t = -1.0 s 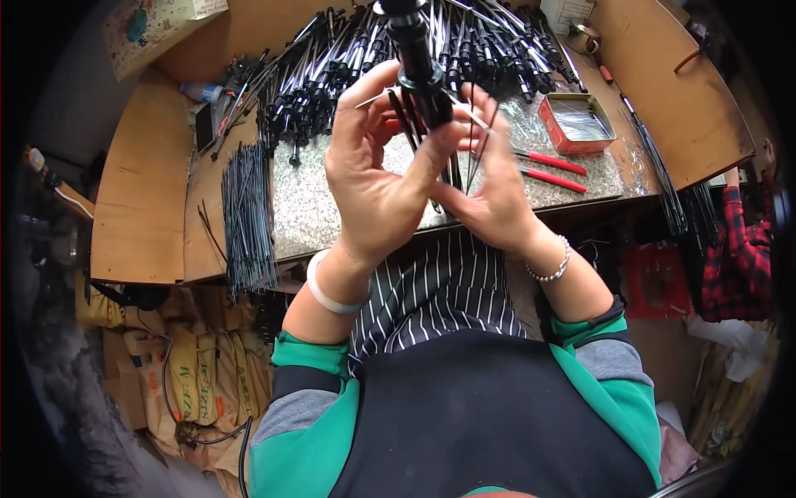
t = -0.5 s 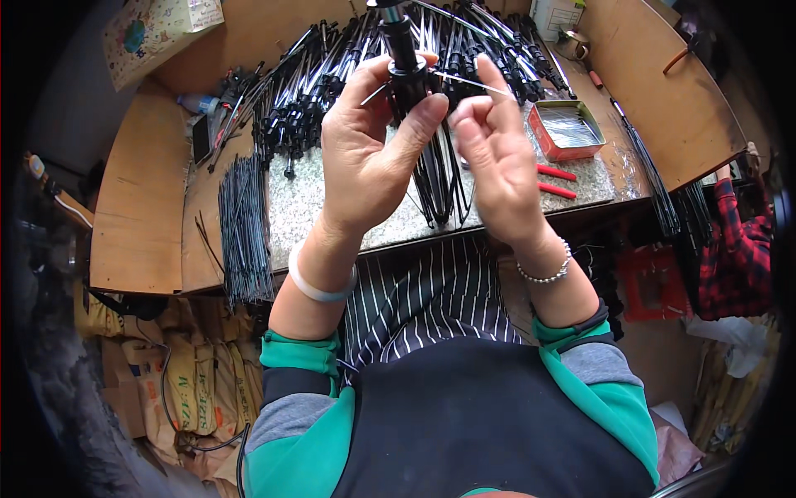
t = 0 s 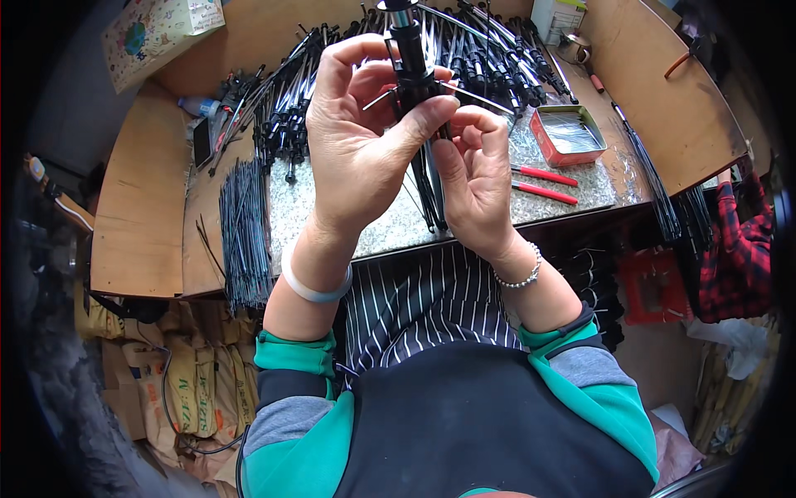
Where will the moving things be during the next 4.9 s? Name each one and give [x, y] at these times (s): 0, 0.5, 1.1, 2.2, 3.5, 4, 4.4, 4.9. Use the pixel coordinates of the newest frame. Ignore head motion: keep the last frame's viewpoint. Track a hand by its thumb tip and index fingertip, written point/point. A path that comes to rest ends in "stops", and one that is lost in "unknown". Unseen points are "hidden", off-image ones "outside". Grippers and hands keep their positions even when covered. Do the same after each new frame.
black umbrella frame with shaft, ribs and tie wire: [419, 102] [418, 114] [412, 125] [422, 118] [446, 130] [452, 127] [444, 126] [436, 130]
left hand: [451, 106]/[413, 53] [433, 127]/[399, 78] [427, 140]/[395, 98] [447, 121]/[408, 88] [450, 143]/[447, 78] [450, 130]/[452, 64] [463, 146]/[446, 63] [461, 120]/[444, 70]
right hand: [430, 148]/[447, 120] [437, 159]/[454, 136] [451, 175]/[453, 149] [434, 165]/[455, 119] [464, 183]/[466, 159] [455, 183]/[460, 164] [450, 174]/[455, 156] [446, 179]/[465, 163]

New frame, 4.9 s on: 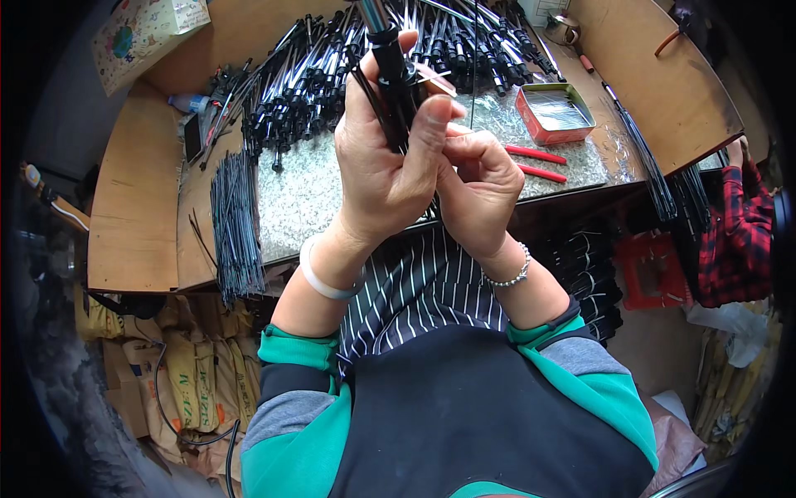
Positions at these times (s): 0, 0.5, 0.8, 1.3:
black umbrella frame with shaft, ribs and tie wire: [403, 106] [390, 198] [409, 232] [360, 215]
left hand: [424, 92]/[405, 45] [442, 187]/[450, 174] [445, 228]/[440, 182] [393, 195]/[402, 167]
right hand: [419, 155]/[438, 139] [418, 268]/[421, 205] [421, 252]/[440, 200] [520, 171]/[527, 160]

